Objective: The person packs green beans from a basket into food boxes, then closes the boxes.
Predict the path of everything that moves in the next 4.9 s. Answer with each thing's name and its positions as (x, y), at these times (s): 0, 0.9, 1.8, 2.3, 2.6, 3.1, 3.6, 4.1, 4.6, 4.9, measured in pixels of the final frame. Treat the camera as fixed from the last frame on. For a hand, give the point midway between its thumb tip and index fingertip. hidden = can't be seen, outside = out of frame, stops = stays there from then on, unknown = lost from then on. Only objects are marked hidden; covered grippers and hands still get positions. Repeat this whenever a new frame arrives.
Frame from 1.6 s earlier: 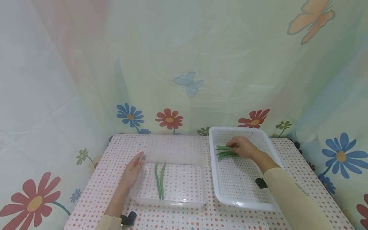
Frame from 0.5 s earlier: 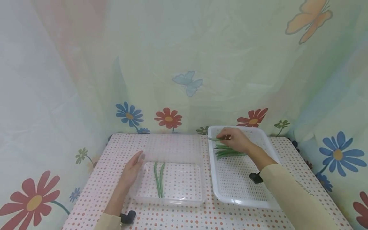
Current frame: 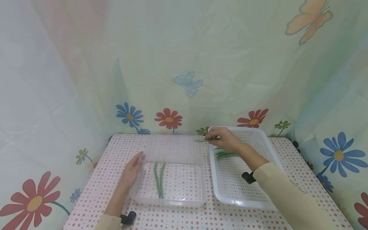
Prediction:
green bean: (208, 140) (186, 153) (171, 169) (169, 175) (165, 175) (162, 181) stops
right hand: (215, 142) (194, 156) (179, 170) (176, 176) (172, 177) (170, 180) (171, 184) stops

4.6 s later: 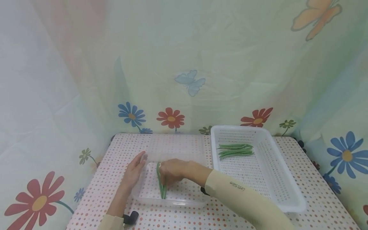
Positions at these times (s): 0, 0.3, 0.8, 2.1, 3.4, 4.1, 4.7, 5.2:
right hand: (174, 187) (173, 187) (177, 176) (212, 138) (231, 137) (233, 143) (237, 148) (237, 150)

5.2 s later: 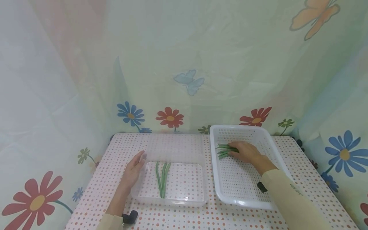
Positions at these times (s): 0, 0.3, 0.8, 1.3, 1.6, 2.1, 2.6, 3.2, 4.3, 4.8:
green bean: (229, 146) (230, 147) (230, 147) (230, 147) (230, 148) (230, 149) (229, 144) (227, 138) (199, 144) (188, 153)
right hand: (236, 149) (237, 149) (237, 150) (237, 149) (237, 150) (237, 149) (234, 146) (232, 139) (204, 147) (195, 156)

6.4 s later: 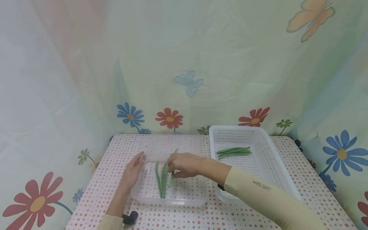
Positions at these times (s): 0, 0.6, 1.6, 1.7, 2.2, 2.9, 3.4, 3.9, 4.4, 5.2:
green bean: (173, 170) (165, 171) (166, 177) stops
right hand: (180, 176) (173, 177) (176, 186) (176, 187) (176, 187) (173, 179) (177, 166) (192, 150) (207, 144) (229, 140)

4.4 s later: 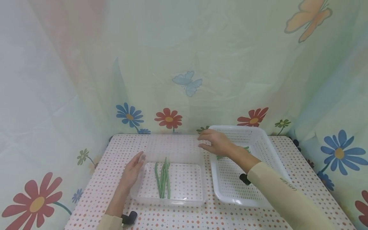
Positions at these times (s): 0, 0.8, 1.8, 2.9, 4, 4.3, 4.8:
green bean: hidden hidden (227, 150) (227, 143) (214, 129) (210, 126) (195, 131)
right hand: (206, 144) (228, 140) (232, 152) (233, 144) (219, 129) (216, 128) (204, 132)

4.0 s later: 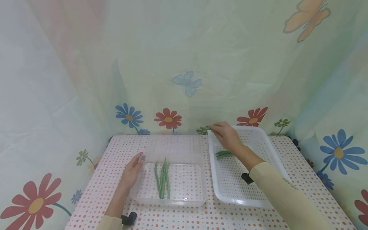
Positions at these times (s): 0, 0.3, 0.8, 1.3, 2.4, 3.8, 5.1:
green bean: (213, 129) (209, 126) (195, 131) (184, 142) (171, 167) (160, 176) (157, 182)
right hand: (219, 129) (216, 128) (203, 132) (193, 143) (177, 174) (166, 183) (163, 185)

